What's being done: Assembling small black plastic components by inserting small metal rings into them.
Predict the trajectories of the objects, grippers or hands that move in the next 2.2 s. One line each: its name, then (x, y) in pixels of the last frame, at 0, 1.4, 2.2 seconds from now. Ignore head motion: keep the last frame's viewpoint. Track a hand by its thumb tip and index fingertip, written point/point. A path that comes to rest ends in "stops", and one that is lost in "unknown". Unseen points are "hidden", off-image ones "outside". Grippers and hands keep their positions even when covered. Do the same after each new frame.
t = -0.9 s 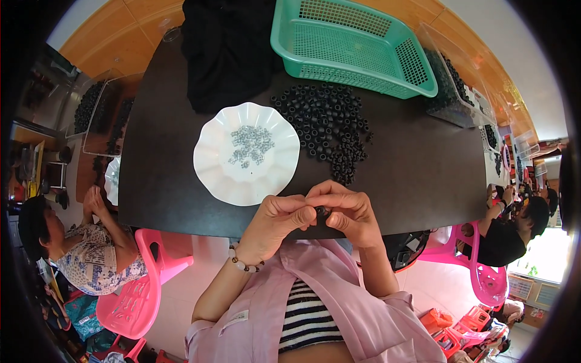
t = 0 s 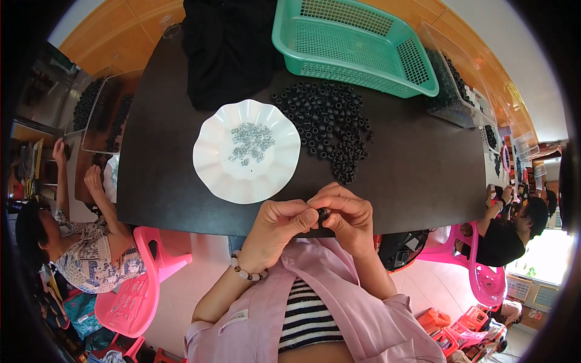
small black plastic component: (322, 214) (319, 198) hidden
left hand: (316, 212)/(323, 220) (307, 197)/(318, 199) (290, 190)/(310, 192)
right hand: (324, 221)/(314, 203) (316, 207)/(317, 190) (469, 86)/(475, 83)

